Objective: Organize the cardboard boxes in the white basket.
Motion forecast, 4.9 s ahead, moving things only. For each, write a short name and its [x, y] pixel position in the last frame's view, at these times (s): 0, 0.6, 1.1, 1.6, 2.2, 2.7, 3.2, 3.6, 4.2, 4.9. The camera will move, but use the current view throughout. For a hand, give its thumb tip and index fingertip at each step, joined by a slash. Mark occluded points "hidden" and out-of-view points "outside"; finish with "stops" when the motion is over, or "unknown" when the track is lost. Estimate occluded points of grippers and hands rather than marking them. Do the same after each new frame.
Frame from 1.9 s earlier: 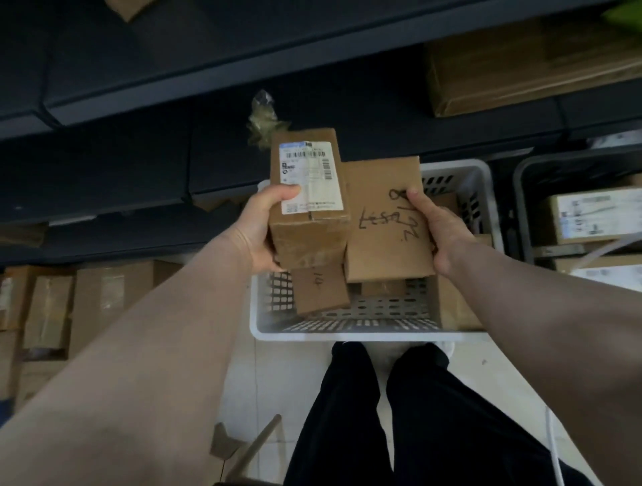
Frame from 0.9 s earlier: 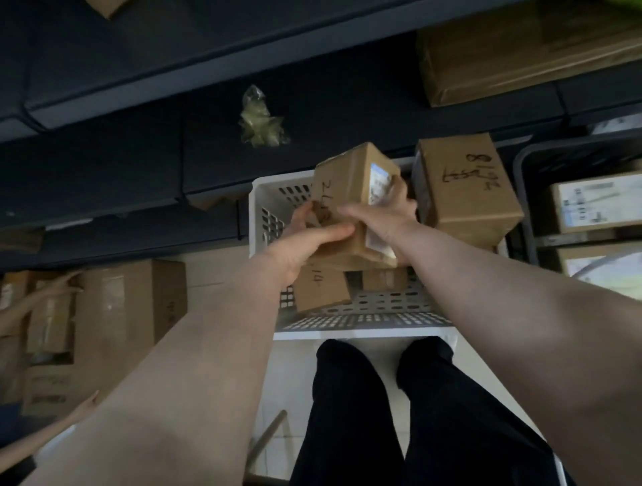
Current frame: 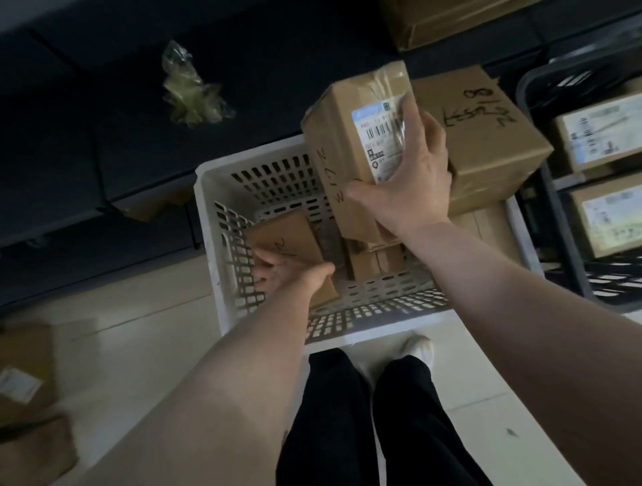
cardboard box marked 2613 with blue-white label: [361, 150] [393, 174] [393, 174] [393, 174] [393, 174] [393, 174] [393, 174] [393, 174] [393, 174] hidden
cardboard box marked 2614: [291, 256] [279, 259] [315, 273] [379, 128] [438, 161] [438, 161] [438, 161] [438, 161] [438, 161] [410, 150]
small flat cardboard box: hidden hidden hidden [311, 299] [311, 299] [292, 260] [299, 236] [302, 238] [301, 215] [327, 228]
left hand: [332, 267]/[250, 248] [316, 270]/[227, 249] [292, 267]/[294, 257] [319, 109]/[328, 125] [262, 245]/[264, 246] [335, 258]/[282, 256] [333, 264]/[303, 207] [318, 273]/[343, 216] [267, 216]/[266, 202] [377, 86]/[406, 169]
right hand: [342, 182]/[410, 92] [323, 202]/[305, 165] [307, 281]/[347, 215] [425, 92]/[472, 34] [344, 266]/[295, 237] [346, 273]/[336, 271] [349, 282]/[338, 279] [354, 275]/[351, 271] [358, 287]/[358, 287] [457, 184]/[416, 172]

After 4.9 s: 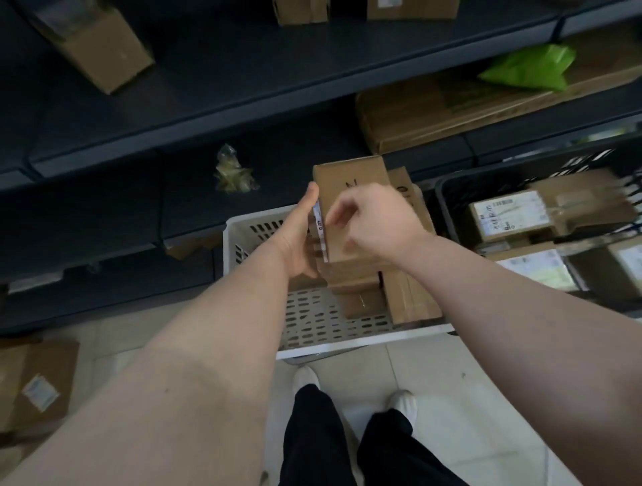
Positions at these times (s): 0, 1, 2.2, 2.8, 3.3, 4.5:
cardboard box marked 2613 with blue-white label: hidden [329, 209] [271, 241] [294, 267] [301, 295] [313, 304]
cardboard box marked 2614: [353, 215] [404, 197] [340, 223] [325, 196] [320, 211] [312, 217]
left hand: [320, 183]/[342, 225] [376, 228]/[308, 219] [275, 287]/[243, 240] [297, 293]/[295, 274] [291, 325]/[283, 267] [296, 327]/[303, 281]
right hand: [347, 230]/[324, 222] [378, 219]/[437, 164] [309, 248]/[364, 197] [300, 228]/[353, 184] [298, 243]/[348, 197] [298, 250]/[342, 202]

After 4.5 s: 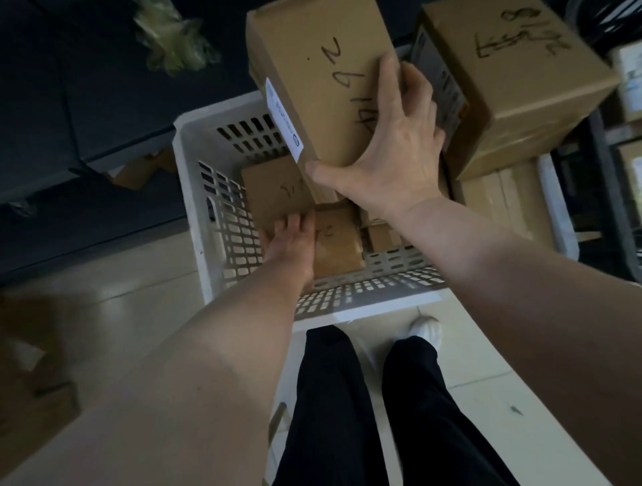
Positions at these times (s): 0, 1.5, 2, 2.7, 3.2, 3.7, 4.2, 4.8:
cardboard box marked 2613 with blue-white label: [329, 243] [322, 260] [322, 260] [322, 260] hidden hidden hidden hidden
cardboard box marked 2618: [512, 82] [512, 82] [512, 82] [346, 137] [297, 270] [292, 267] stops
cardboard box marked 2614: [326, 95] [280, 160] stops
cardboard box marked 2617: [388, 177] [388, 177] [388, 177] [388, 177] [388, 177] [388, 177] [391, 146] [395, 146]
taped cardboard box marked 2616: [507, 205] [507, 205] [507, 205] [507, 205] [507, 205] [507, 205] [481, 201] [532, 67]
left hand: [307, 276]/[310, 211] [273, 209]/[274, 203] [366, 146]/[369, 155] [334, 85]/[302, 101] [287, 236]/[314, 214] [275, 202]/[286, 192] [392, 143]/[357, 131] [446, 175]/[352, 129]
right hand: [308, 164]/[389, 53] [318, 200]/[312, 171] [421, 97]/[384, 69] [400, 76]/[411, 138] [317, 280]/[328, 302] [353, 229]/[352, 240] [434, 210]/[522, 122] [490, 86]/outside

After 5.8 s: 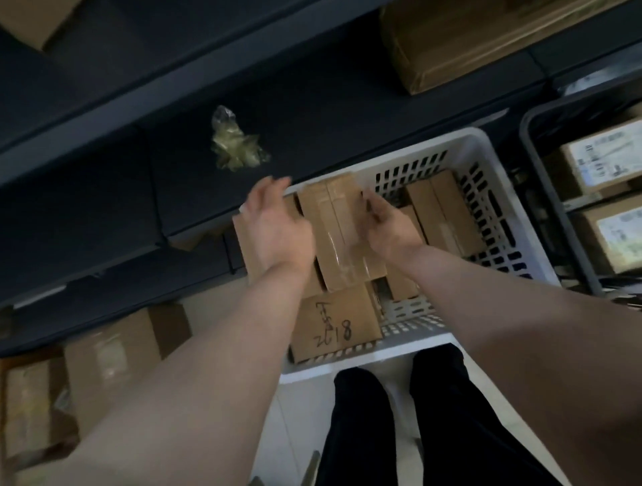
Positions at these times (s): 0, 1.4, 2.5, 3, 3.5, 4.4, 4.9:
cardboard box marked 2617: [263, 246] [278, 248] stops
cardboard box with yellow-cornered white label: [403, 276] [425, 240] [464, 265] [476, 228] [452, 238] [457, 204] [586, 125]
left hand: [280, 218]/[280, 176] [477, 280]/[402, 260] [455, 253]/[446, 270] [445, 221]/[432, 220] [477, 234]/[439, 242] [510, 229]/[414, 175] [567, 129]/[496, 139]
right hand: [363, 215]/[368, 184] [469, 241]/[470, 255] [481, 232]/[476, 250] [508, 171]/[477, 217] [511, 206]/[485, 222] [501, 178]/[534, 149] outside

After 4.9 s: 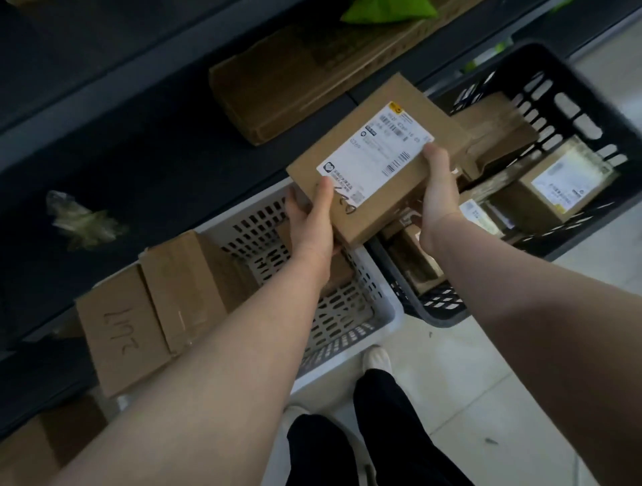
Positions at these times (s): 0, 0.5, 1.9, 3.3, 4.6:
cardboard box with yellow-cornered white label: [376, 158] [395, 165] [395, 165] [395, 165] [310, 299]
cardboard box marked 2612: [336, 269] [336, 269] [307, 279] [278, 250] [257, 265]
left hand: [327, 177]/[297, 186] [292, 243]/[287, 244] [298, 305]/[302, 303] [271, 262]/[270, 248] [278, 329]/[291, 323]
right hand: [424, 142]/[427, 168] [326, 193]/[292, 166] [334, 272]/[333, 276] [311, 273]/[313, 269] [360, 256]/[346, 243]

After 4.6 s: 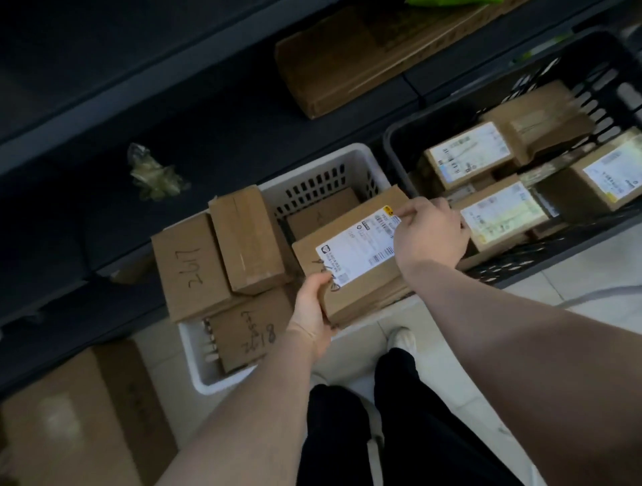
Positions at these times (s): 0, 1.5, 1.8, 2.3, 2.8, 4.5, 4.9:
cardboard box marked 2617: [191, 268] [191, 268] [191, 268] [191, 268] [191, 268] [191, 268] [203, 260]
taped cardboard box marked 2616: [249, 238] [249, 238] [245, 237] [304, 235] [318, 226] [333, 203] [333, 203]
cardboard box with yellow-cornered white label: [359, 256] [339, 278] stops
left hand: [331, 276]/[341, 273] [272, 295]/[287, 288] [224, 279]/[230, 267] [271, 260]/[253, 237] [296, 210]/[298, 224] [213, 257]/[212, 235] [177, 270]/[165, 274]
right hand: [415, 216]/[401, 205] [304, 243]/[310, 241] [255, 238]/[275, 229] [312, 242]/[321, 247] [358, 257]/[348, 224] [271, 256]/[281, 242] [239, 242]/[245, 268]

